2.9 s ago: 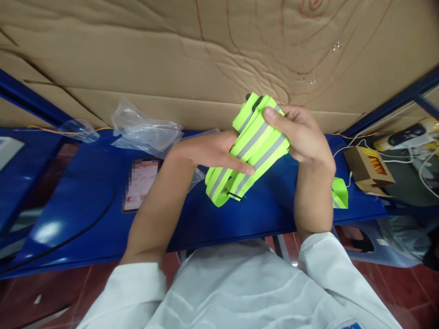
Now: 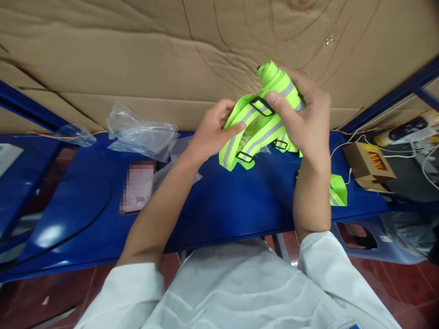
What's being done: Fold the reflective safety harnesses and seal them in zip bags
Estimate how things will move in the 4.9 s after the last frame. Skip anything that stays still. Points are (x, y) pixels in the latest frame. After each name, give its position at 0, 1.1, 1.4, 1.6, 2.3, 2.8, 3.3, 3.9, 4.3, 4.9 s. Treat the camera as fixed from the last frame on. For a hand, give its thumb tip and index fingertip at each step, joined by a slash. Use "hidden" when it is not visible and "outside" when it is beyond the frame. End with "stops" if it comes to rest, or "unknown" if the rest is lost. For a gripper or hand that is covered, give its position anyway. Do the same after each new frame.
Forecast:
neon reflective safety harness: (263, 117) (255, 125) (255, 133) (253, 132) (255, 122) (251, 125) (230, 146) (238, 150) (233, 147) (234, 151)
left hand: (248, 125)/(245, 110) (259, 149)/(260, 114) (264, 160)/(266, 151) (257, 154)/(256, 153) (233, 130)/(242, 117) (243, 141)/(248, 102) (247, 151)/(246, 141) (258, 163)/(257, 156) (250, 160)/(254, 150) (256, 161)/(254, 155)
right hand: (267, 95)/(270, 70) (260, 109)/(254, 96) (254, 112)/(253, 85) (251, 115)/(252, 88) (261, 103)/(258, 78) (245, 115)/(244, 84) (237, 108)/(243, 128) (244, 108)/(246, 117) (245, 101)/(244, 109) (227, 145)/(228, 117)

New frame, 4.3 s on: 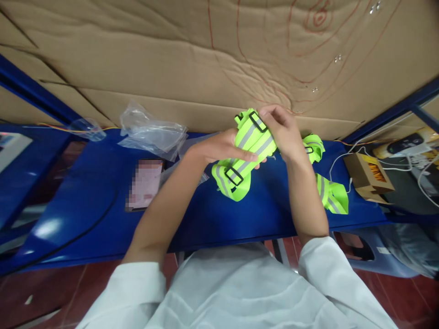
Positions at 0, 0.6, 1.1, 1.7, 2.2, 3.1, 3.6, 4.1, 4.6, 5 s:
neon reflective safety harness: (246, 151) (246, 154) (247, 155) (264, 137) (254, 143) (265, 126) (251, 152) (253, 142) (250, 137) (276, 118)
left hand: (264, 164)/(265, 154) (267, 165)/(264, 160) (257, 175)/(260, 167) (259, 173)/(262, 165) (271, 171)/(270, 167) (272, 166)/(278, 163) (256, 197)/(272, 168) (270, 162)/(268, 157) (261, 160)/(257, 168) (271, 152)/(265, 165)
right hand: (260, 109)/(257, 116) (240, 149)/(241, 123) (242, 145)/(247, 131) (265, 122)/(259, 127) (258, 113)/(240, 139) (262, 120)/(268, 117) (250, 173)/(239, 127) (250, 180)/(244, 112) (235, 146)/(240, 110) (281, 109)/(266, 115)

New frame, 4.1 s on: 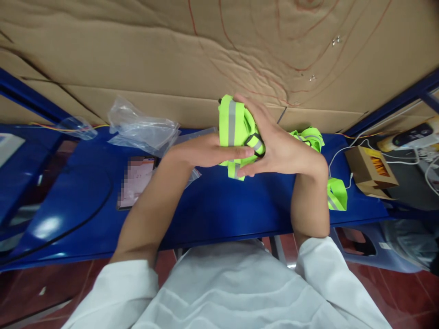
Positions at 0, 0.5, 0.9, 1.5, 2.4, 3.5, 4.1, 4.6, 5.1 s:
neon reflective safety harness: (239, 135) (235, 130) (258, 108) (261, 87) hidden (253, 121) (252, 150) (252, 143) (250, 136)
clear zip bag with red seal: (198, 136) (198, 136) (198, 136) (198, 136) hidden (210, 141) (225, 145) (213, 138) (205, 122)
left hand: (256, 157)/(257, 152) (249, 155)/(244, 164) (256, 146)/(252, 160) (235, 109)/(228, 113) (240, 133)/(235, 109) (220, 155)/(224, 121) (237, 163)/(245, 120) (240, 157)/(244, 119) (241, 149)/(251, 112)
right hand: (236, 177)/(226, 102) (217, 140)/(223, 100) (259, 95)/(249, 104) (277, 73)/(265, 58) unknown

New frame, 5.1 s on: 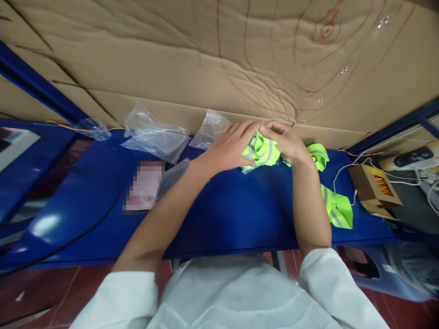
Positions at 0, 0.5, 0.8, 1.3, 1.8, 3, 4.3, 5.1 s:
neon reflective safety harness: (262, 149) (261, 144) (264, 147) (266, 148) (253, 144) (239, 142) (235, 169) (253, 143)
clear zip bag with red seal: (221, 133) (222, 141) (225, 142) (231, 145) (232, 144) (217, 143) (240, 163) (255, 136)
left hand: (252, 160)/(265, 126) (251, 154)/(259, 121) (254, 158)/(263, 121) (257, 163)/(266, 126) (248, 158)/(257, 125) (236, 155)/(245, 128) (255, 146)/(252, 116) (249, 112)/(246, 110)
right hand: (259, 127)/(265, 134) (265, 121)/(259, 123) (253, 139)/(254, 133) (264, 129)/(263, 132) (246, 144)/(250, 129) (232, 152)/(239, 131) (252, 134)/(251, 123) (281, 129)/(285, 128)

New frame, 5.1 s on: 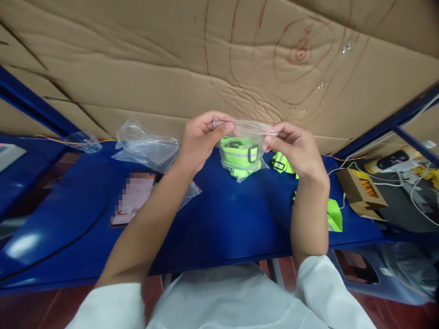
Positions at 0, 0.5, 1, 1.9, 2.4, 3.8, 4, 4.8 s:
neon reflective safety harness: (239, 153) (236, 156) (236, 157) (235, 161) (235, 165) (246, 169) (236, 165) (227, 158)
clear zip bag with red seal: (241, 146) (239, 150) (239, 150) (237, 156) (239, 158) (245, 164) (236, 161) (223, 149)
left hand: (235, 125)/(232, 123) (232, 124)/(231, 125) (231, 122)/(230, 126) (239, 129)/(238, 130) (244, 134)/(240, 137) (234, 152)/(237, 153) (226, 140)/(227, 143) (238, 149)/(239, 131)
right hand: (263, 140)/(268, 138) (268, 137)/(273, 136) (268, 136)/(274, 138) (257, 144)/(261, 145) (252, 148)/(254, 145) (262, 149)/(265, 152) (256, 147)/(255, 147) (224, 161)/(222, 155)

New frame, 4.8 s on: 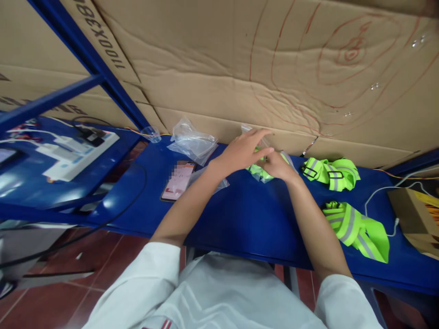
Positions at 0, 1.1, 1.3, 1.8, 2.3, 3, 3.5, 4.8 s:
neon reflective safety harness: (257, 157) (233, 146) (228, 144) (225, 143) (220, 148) stops
clear zip bag with red seal: (254, 148) (231, 141) (228, 139) (221, 139) (216, 147) stops
clear zip bag: (207, 181) (228, 204) (229, 205) (226, 205) (233, 205) (224, 180) (218, 178) (218, 178)
neon reflective safety harness: (357, 230) (357, 230) (357, 230) (357, 230) (357, 230) (357, 230) (335, 208) (266, 185)
left hand: (269, 148)/(272, 132) (237, 213)/(236, 198) (236, 213)/(236, 199) (237, 213)/(238, 199) (237, 211)/(242, 201) (230, 191)/(247, 188) (258, 211)/(264, 196) (260, 202)/(262, 184)
right hand: (253, 160)/(251, 154) (234, 155)/(238, 143) (228, 150)/(232, 139) (223, 149)/(218, 140) (247, 179)/(245, 177) (310, 206)/(316, 195) (331, 208)/(326, 211) (273, 204)/(267, 200)

